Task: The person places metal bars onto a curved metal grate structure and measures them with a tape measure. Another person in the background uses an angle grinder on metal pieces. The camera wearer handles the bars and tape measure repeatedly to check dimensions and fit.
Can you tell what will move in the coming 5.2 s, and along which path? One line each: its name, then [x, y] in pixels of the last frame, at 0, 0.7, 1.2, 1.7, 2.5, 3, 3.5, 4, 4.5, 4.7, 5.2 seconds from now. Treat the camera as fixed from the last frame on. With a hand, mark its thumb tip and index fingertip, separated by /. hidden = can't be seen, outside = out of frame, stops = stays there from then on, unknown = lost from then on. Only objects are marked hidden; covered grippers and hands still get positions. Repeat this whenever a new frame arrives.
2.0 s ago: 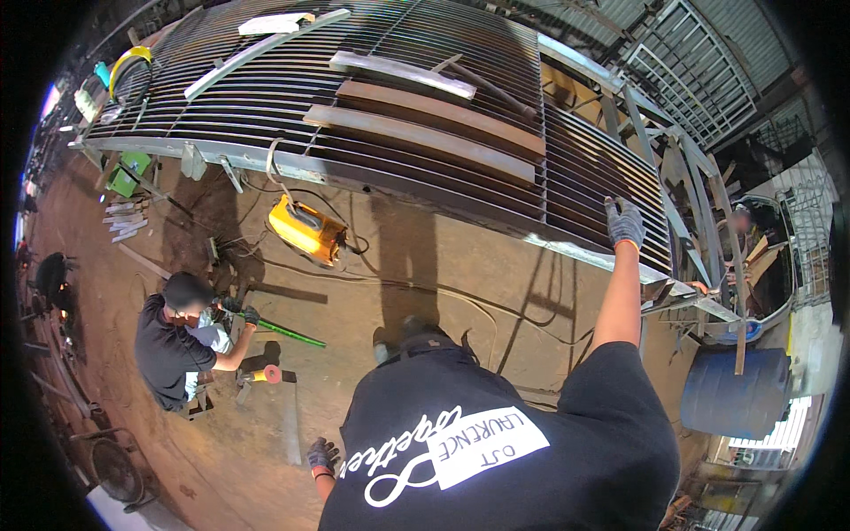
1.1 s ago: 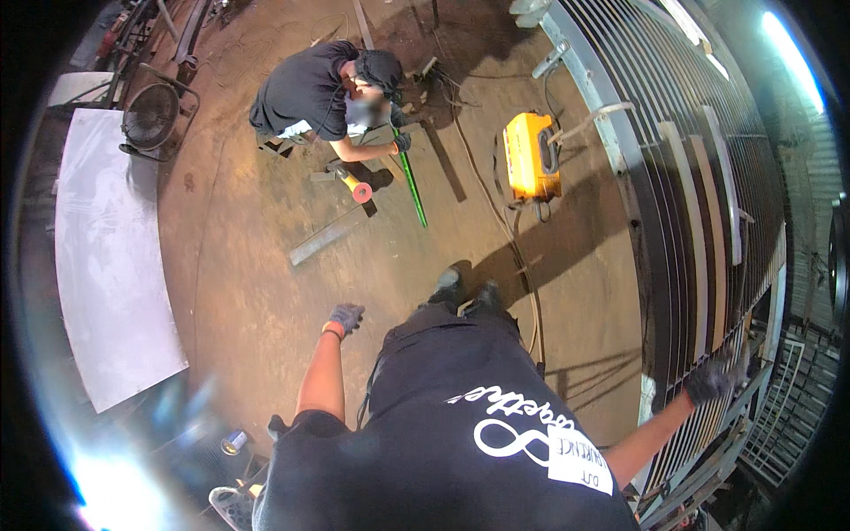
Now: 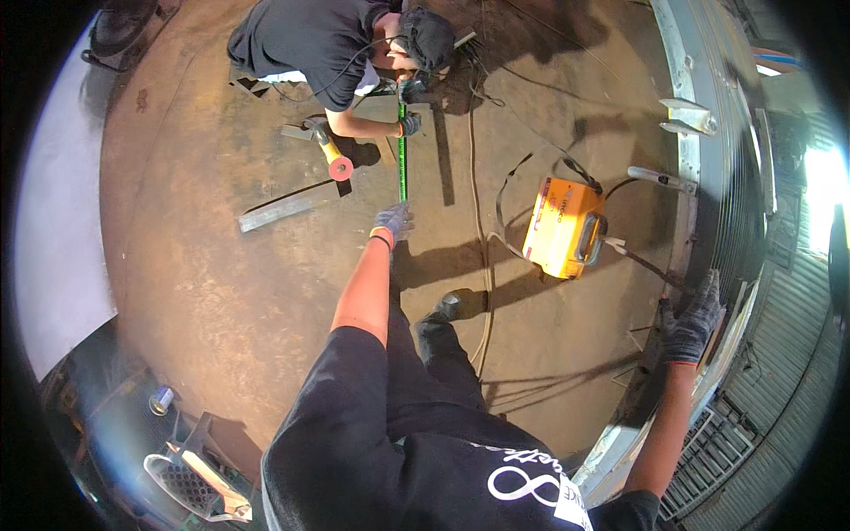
left hand: [407, 201]/[408, 206] [407, 237]/[403, 240] [410, 234]/[405, 241] [408, 237]/[407, 245] [413, 231]/[410, 241] [400, 254]/[403, 265] [366, 290]/[366, 295] [377, 269]/[379, 273] [422, 176]/[403, 157] [449, 157]/[433, 141] [451, 170]/[446, 166]
right hand: [669, 298]/[712, 273] [665, 300]/[710, 276] [667, 299]/[712, 277] [665, 297]/[712, 275] [665, 299]/[712, 277] [678, 299]/[711, 278] [682, 298]/[717, 278] [678, 303]/[714, 282] [666, 311]/[715, 290] [663, 316]/[713, 294] [653, 325]/[697, 304]

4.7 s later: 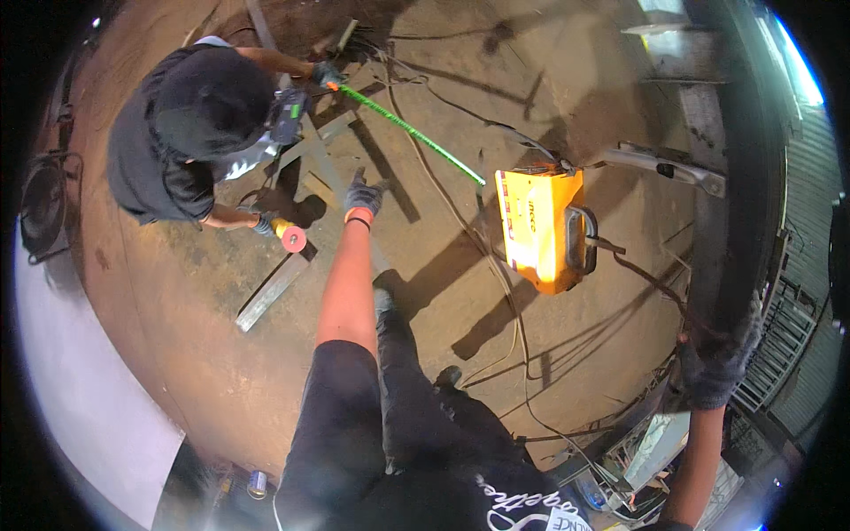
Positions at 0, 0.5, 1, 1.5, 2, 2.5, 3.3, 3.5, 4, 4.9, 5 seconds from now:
orange tape measure with green blade: [336, 88] [336, 88] [341, 134] [336, 182] [485, 370] [525, 419] [646, 506] [658, 491] [699, 465] [719, 443] [722, 443]
flat grey steel bar: hidden hidden hidden hidden hidden [686, 337] [686, 337] [682, 340] [681, 347] [626, 314] [623, 313]
left hand: [385, 183]/[361, 171] [402, 182]/[396, 179] [377, 172]/[383, 177] [342, 224]/[342, 228] [402, 400]/[400, 399] outside [791, 330]/[784, 308] [702, 272]/[723, 250] [675, 312]/[702, 296] [659, 242]/[643, 218] [659, 242]/[644, 219]
right hand: [688, 333]/[750, 302] [678, 337]/[730, 300] [674, 344]/[728, 307] [668, 337]/[732, 295] [485, 368]/[496, 334] [470, 386]/[476, 366] [612, 463]/[605, 458] [617, 457]/[618, 456] [653, 435]/[651, 434] [664, 419]/[658, 420] [665, 419]/[660, 423]

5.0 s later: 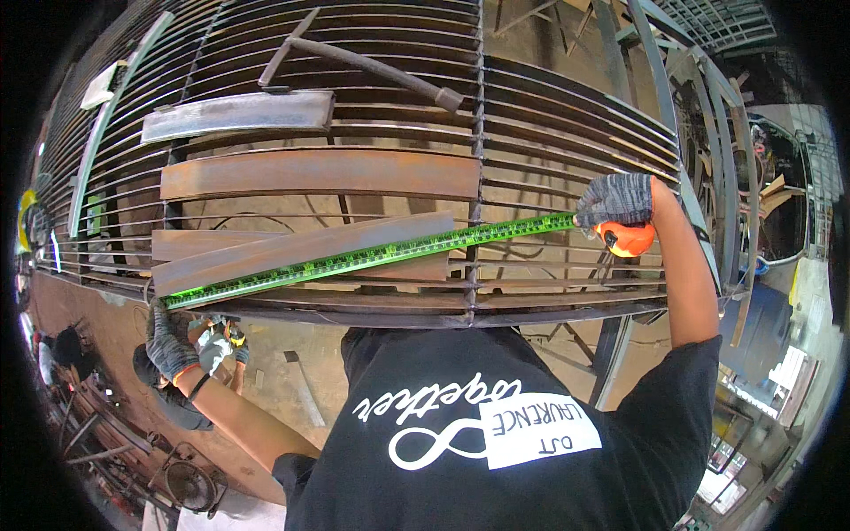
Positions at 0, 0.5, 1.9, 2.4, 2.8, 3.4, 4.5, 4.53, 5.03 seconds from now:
orange tape measure with green blade: [627, 238] [626, 244] [621, 247] [623, 244] [631, 246] [640, 271] [651, 357] [654, 363] [674, 372]
flat grey steel bar: [305, 246] [315, 246] [312, 245] [308, 237] [301, 247] [315, 250] outside [568, 9] [538, 58]
left hand: [156, 306]/[156, 302] [181, 275]/[159, 267] [406, 259]/[433, 244] [407, 258]/[430, 242] [389, 271]/[412, 236] [267, 287]/[275, 237] [531, 3]/outside [570, 8]/outside [617, 85]/[581, 77]
right hand: [576, 225]/[589, 229] [579, 224]/[587, 221] [580, 217]/[585, 208] [583, 217]/[587, 213] [590, 229]/[596, 224] [616, 244]/[614, 237] [664, 328]/[661, 326] [666, 333]/[663, 328] [691, 346]/[677, 354]

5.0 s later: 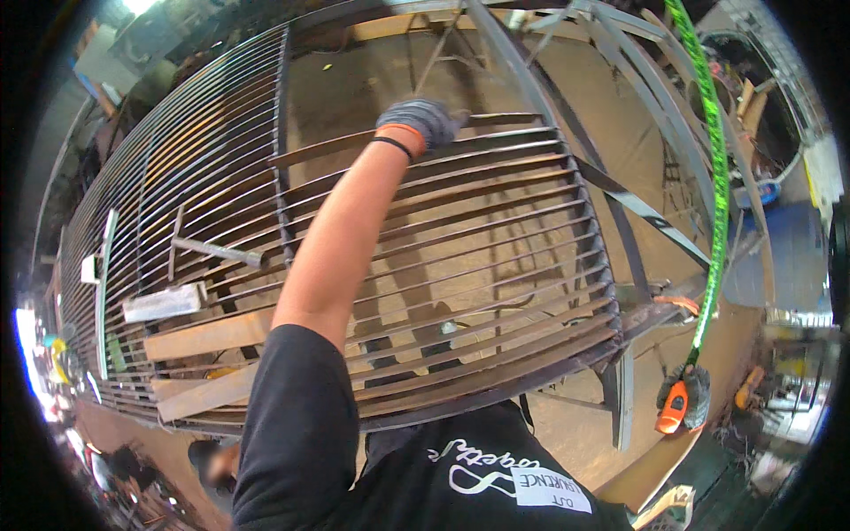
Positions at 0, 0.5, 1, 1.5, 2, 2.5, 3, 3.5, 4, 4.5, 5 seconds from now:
orange tape measure with green blade: [673, 408] [673, 400] [672, 399] [676, 389] [670, 393] [666, 384] stops
flat grey steel bar: [379, 137] [378, 139] [459, 65] [423, 128] [434, 126] [416, 129] stops
left hand: [467, 114]/[434, 126] [467, 119]/[438, 127] [471, 68]/[463, 64] [479, 108]/[440, 127] [480, 116]/[448, 127] [472, 110]/[432, 124] [473, 117]/[439, 128] stops
right hand: [689, 369]/[675, 383] [695, 362]/[678, 376] [691, 361]/[676, 375] [696, 348]/[683, 357] [686, 355]/[674, 364] [677, 347]/[666, 357] [683, 345]/[671, 356] [684, 342]/[671, 356] [679, 338]/[667, 353] [681, 337]/[672, 347] [679, 342]/[669, 355]

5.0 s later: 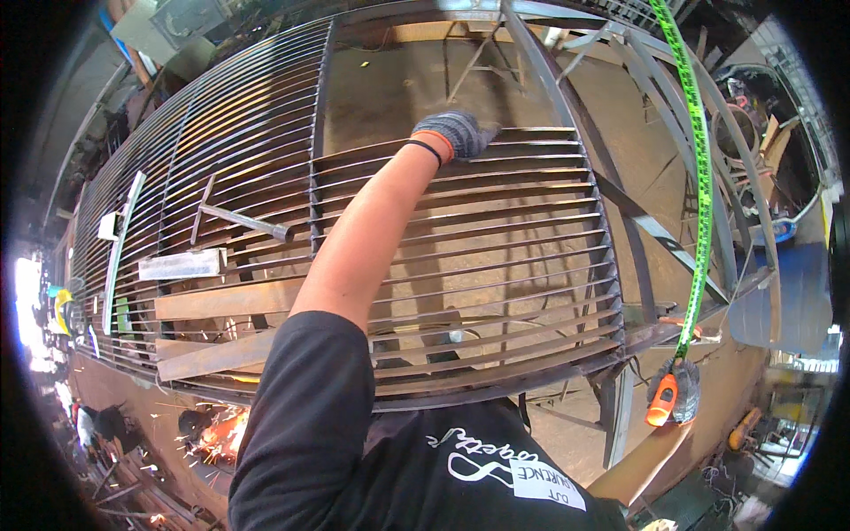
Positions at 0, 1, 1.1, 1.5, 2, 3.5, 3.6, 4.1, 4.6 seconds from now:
orange tape measure with green blade: [661, 400] [674, 387] [673, 385] [637, 380] [561, 429] [461, 352] [481, 344] [480, 347] [458, 343]
flat grey steel bar: [445, 139] [439, 52] [430, 64] [268, 292] [273, 291] stops
left hand: [495, 127]/[465, 136] [500, 60]/[476, 59] [474, 81]/[437, 73] [251, 321]/[235, 288] [262, 316]/[251, 279] [167, 377]/[171, 373] [165, 377]/[172, 378] [162, 380]/[169, 378] [159, 383]/[163, 380]
right hand: [678, 362]/[666, 374] [692, 350]/[679, 360] [690, 348]/[677, 357] [659, 354]/[645, 362] [576, 389]/[572, 399] [472, 331]/[490, 320] [460, 335]/[480, 325] [440, 325]/[465, 317] [440, 314]/[460, 307]

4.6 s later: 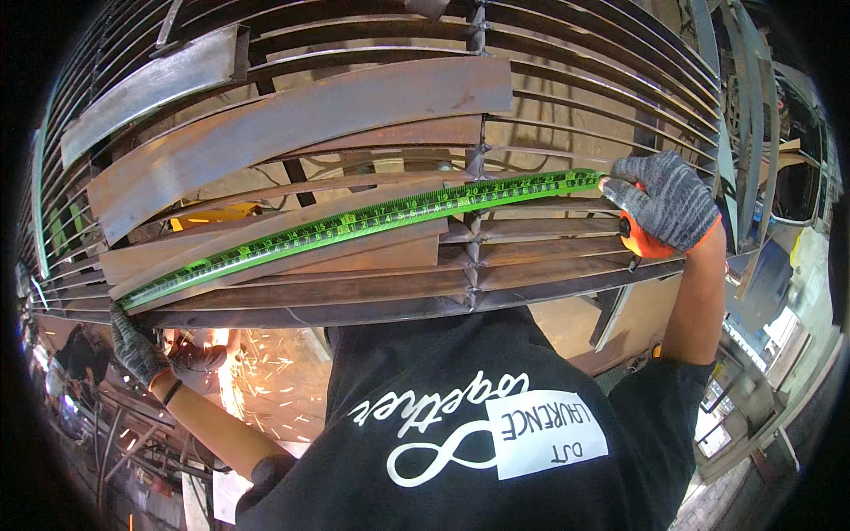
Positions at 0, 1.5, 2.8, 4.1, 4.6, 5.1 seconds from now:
orange tape measure with green blade: [648, 238] [640, 253] [634, 317] [660, 249] [653, 235] [644, 264]
flat grey steel bar: [272, 227] [272, 227] [273, 104] [291, 99] stops
flat rusty grey steel bar: hidden hidden [267, 242] [281, 209] [284, 226] [307, 220]
left hand: [116, 309]/[120, 299] [238, 303]/[216, 241] [204, 213]/[185, 160] [120, 290]/[124, 285] [249, 260]/[233, 233] [333, 276]/[373, 247]
right hand: [608, 187]/[612, 181] [607, 211]/[621, 214] [640, 280]/[643, 284] [614, 202]/[622, 196] [606, 200]/[617, 189] [608, 226]/[620, 226]

